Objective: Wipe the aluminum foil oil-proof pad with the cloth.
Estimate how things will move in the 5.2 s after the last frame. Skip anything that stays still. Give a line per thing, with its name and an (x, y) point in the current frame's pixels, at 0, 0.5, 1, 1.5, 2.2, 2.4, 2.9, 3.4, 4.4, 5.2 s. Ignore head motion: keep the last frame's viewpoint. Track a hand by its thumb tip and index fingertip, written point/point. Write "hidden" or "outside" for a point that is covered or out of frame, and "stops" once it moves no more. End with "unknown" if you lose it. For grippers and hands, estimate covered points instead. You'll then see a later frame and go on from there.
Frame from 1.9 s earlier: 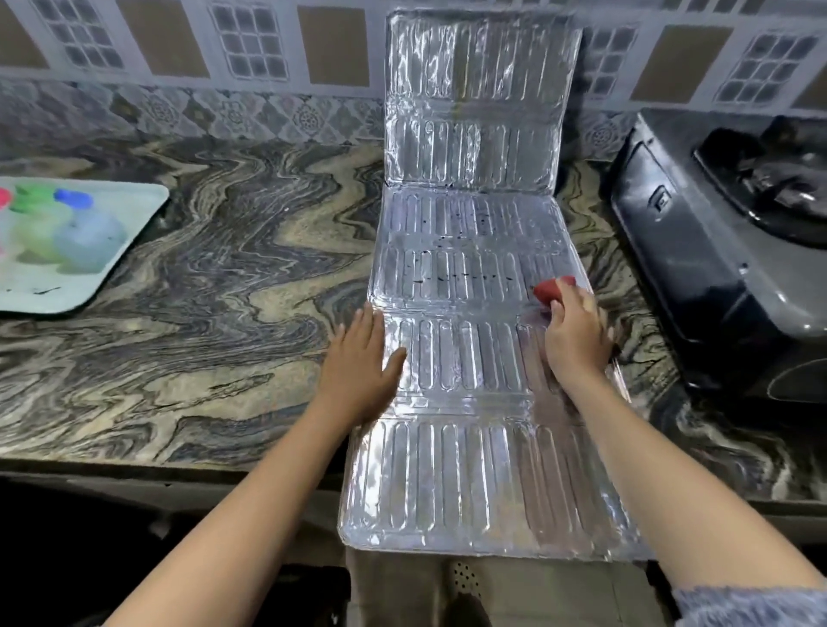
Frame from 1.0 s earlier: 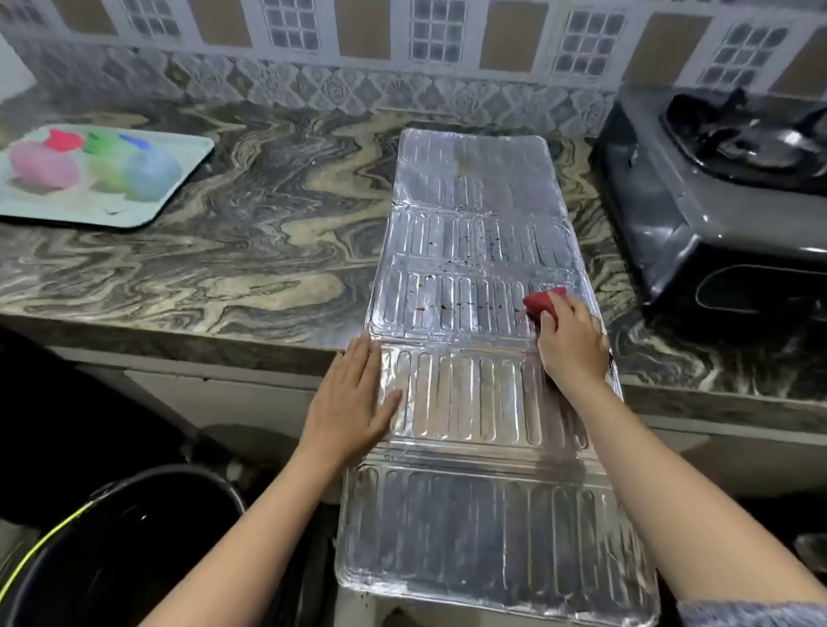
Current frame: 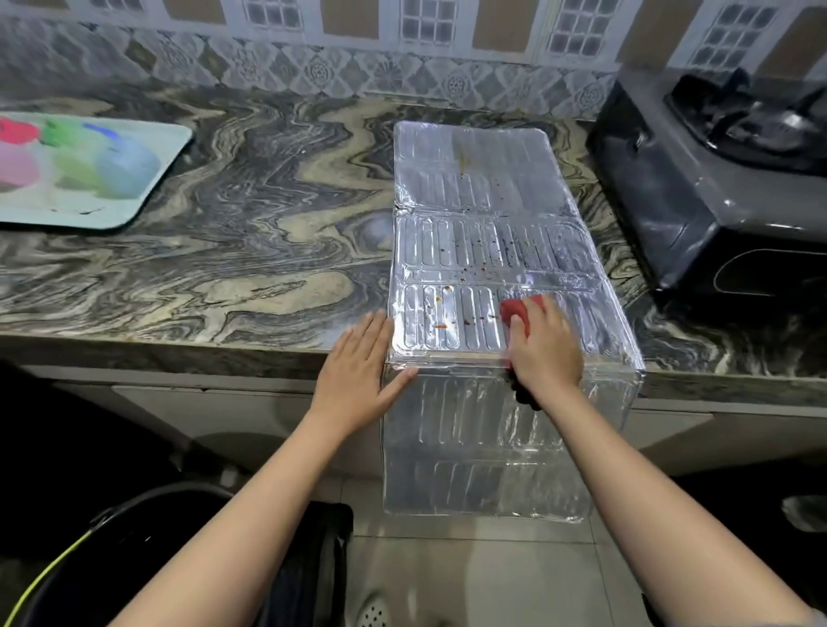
red and black cloth: (519, 334) (497, 333) (406, 321) (407, 291) (534, 289) (555, 265) (419, 247) (442, 230) (543, 223) (487, 186)
left hand: (416, 368)/(390, 310) (408, 367)/(390, 310) (394, 358)/(385, 310) (394, 357)/(386, 312) (408, 308)/(392, 283) (409, 304)/(395, 267) (406, 302)/(393, 264) (406, 302)/(392, 264) (427, 230)/(402, 209) (422, 212)/(400, 184)
right hand: (515, 314)/(524, 300) (486, 320)/(496, 293) (397, 304)/(404, 280) (405, 274)/(409, 256) (530, 270)/(531, 256) (559, 250)/(566, 240) (418, 237)/(418, 217) (442, 210)/(437, 197) (538, 220)/(542, 199) (485, 183)/(489, 166)

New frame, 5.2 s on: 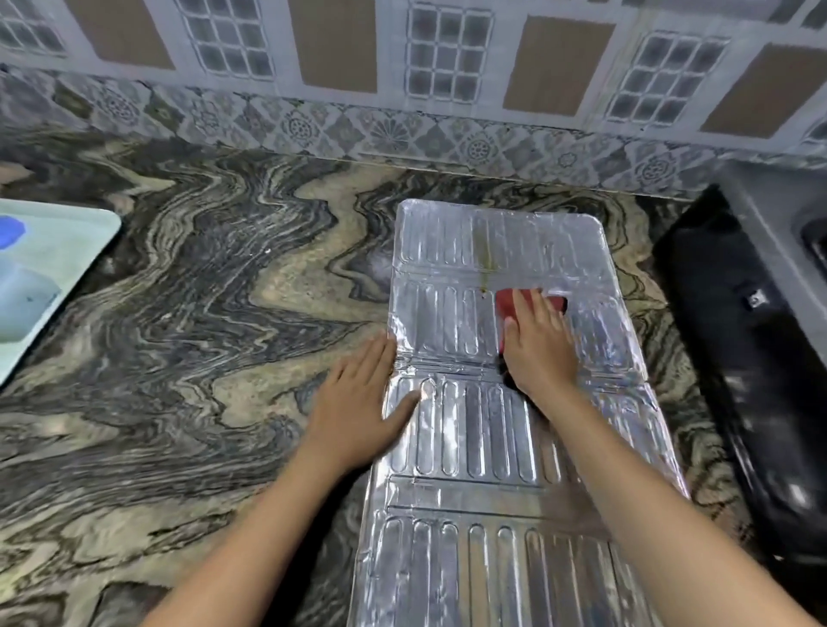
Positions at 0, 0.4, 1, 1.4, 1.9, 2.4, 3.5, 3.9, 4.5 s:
red and black cloth: (514, 317) (418, 306) (421, 278) (561, 297) (578, 254) (415, 252) (566, 273) (528, 321) (533, 345)
right hand: (512, 316)/(519, 286) (415, 307)/(413, 276) (419, 270)/(418, 245) (564, 292)/(569, 269) (572, 254)/(582, 235) (406, 254)/(403, 228) (563, 271)/(579, 250) (517, 293)/(524, 269) (517, 304)/(509, 293)

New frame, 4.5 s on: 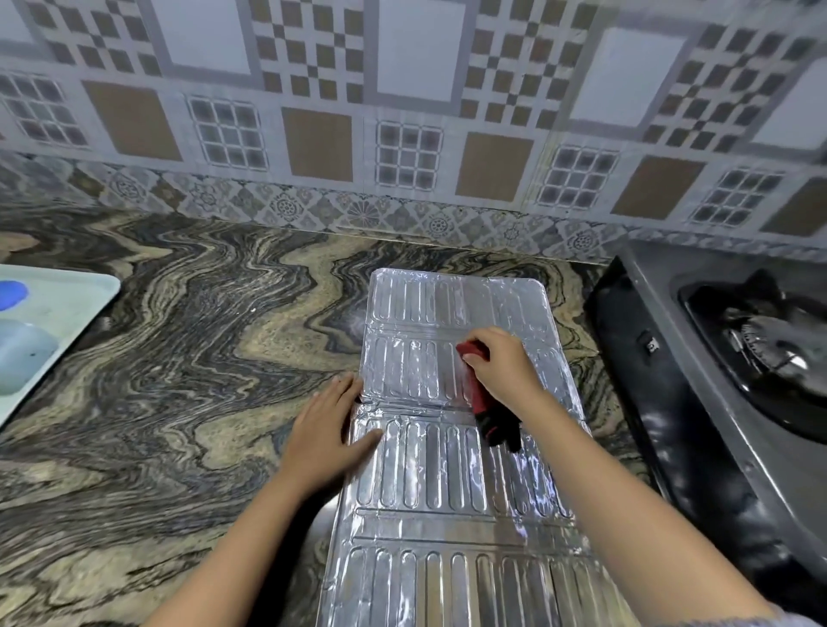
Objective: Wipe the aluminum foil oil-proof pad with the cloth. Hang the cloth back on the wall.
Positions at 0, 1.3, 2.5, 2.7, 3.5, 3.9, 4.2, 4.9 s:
red and black cloth: (483, 388) (558, 261) outside outside outside outside outside outside
left hand: (383, 430)/(363, 371) (561, 226)/(582, 205) outside outside outside outside outside outside
right hand: (468, 353)/(461, 343) (624, 209)/(626, 200) outside outside outside outside outside outside

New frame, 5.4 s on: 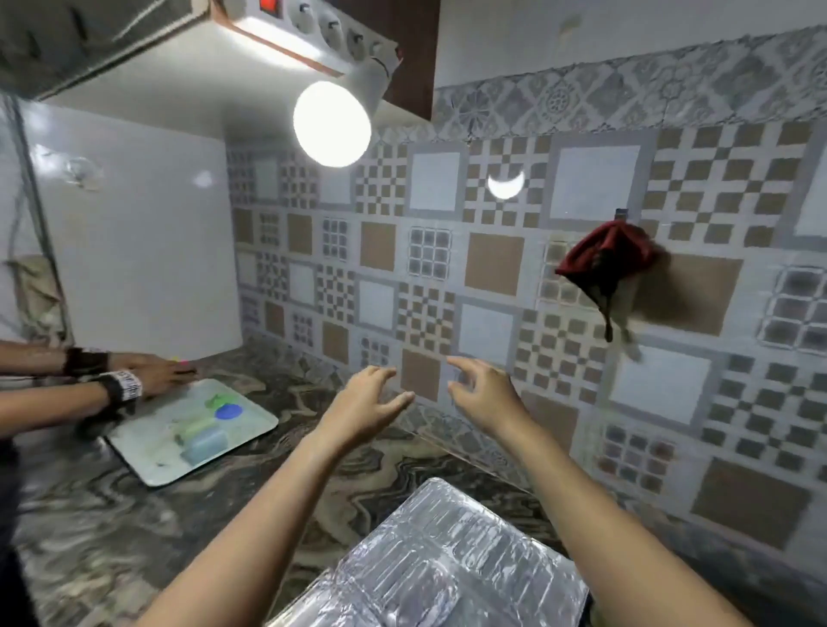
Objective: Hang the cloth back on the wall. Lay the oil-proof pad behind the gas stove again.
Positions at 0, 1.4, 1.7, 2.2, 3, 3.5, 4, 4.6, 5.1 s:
aluminum foil oil-proof pad: (413, 595) outside outside outside (569, 468) (790, 515) outside outside outside
left hand: (409, 399)/(391, 373) outside outside/(77, 620) (153, 551)/(156, 507) (476, 398)/(480, 369) (690, 413)/(683, 389) (784, 436)/(776, 412) (747, 434)/(738, 414) (688, 425)/(708, 411)
right hand: (443, 386)/(442, 360) outside (171, 619)/(141, 583) (394, 461)/(373, 449) (688, 387)/(672, 370) outside outside outside (804, 450)/(771, 423)

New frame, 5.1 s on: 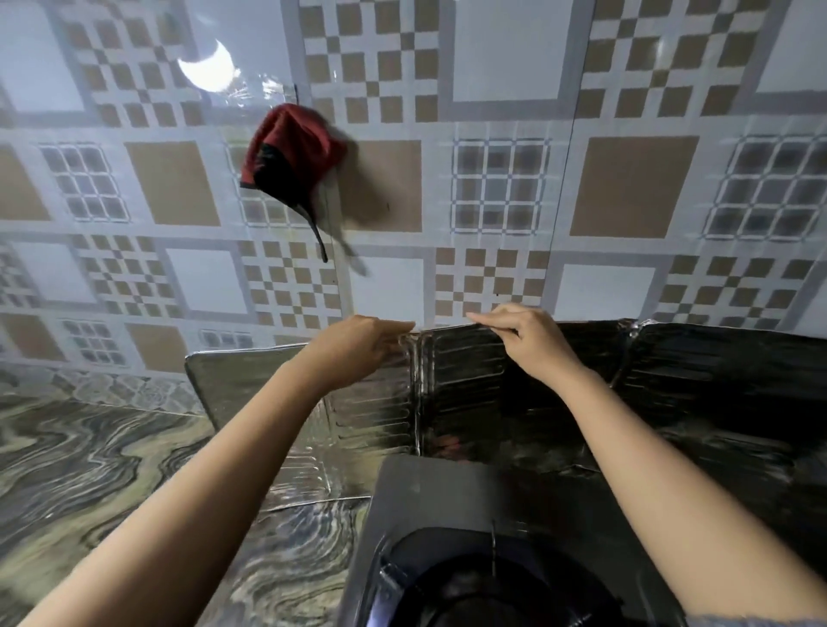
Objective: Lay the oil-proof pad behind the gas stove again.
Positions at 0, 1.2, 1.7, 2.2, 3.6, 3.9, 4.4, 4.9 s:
aluminum foil oil-proof pad: (510, 407) (507, 407) (506, 404) (508, 406) (527, 403) (541, 402) (545, 407) (548, 406)
left hand: (393, 339)/(414, 316) (400, 360)/(408, 323) (409, 352)/(405, 321) (396, 354)/(401, 322) (582, 317)/(592, 307) (598, 320)/(618, 315) (602, 329)/(626, 327) (605, 333)/(628, 331)
right hand: (493, 328)/(468, 311) (489, 321)/(453, 309) (487, 317)/(451, 305) (495, 320)/(453, 306) (669, 320)/(659, 317) (691, 320)/(682, 322) (652, 333)/(634, 331) (641, 343)/(631, 343)

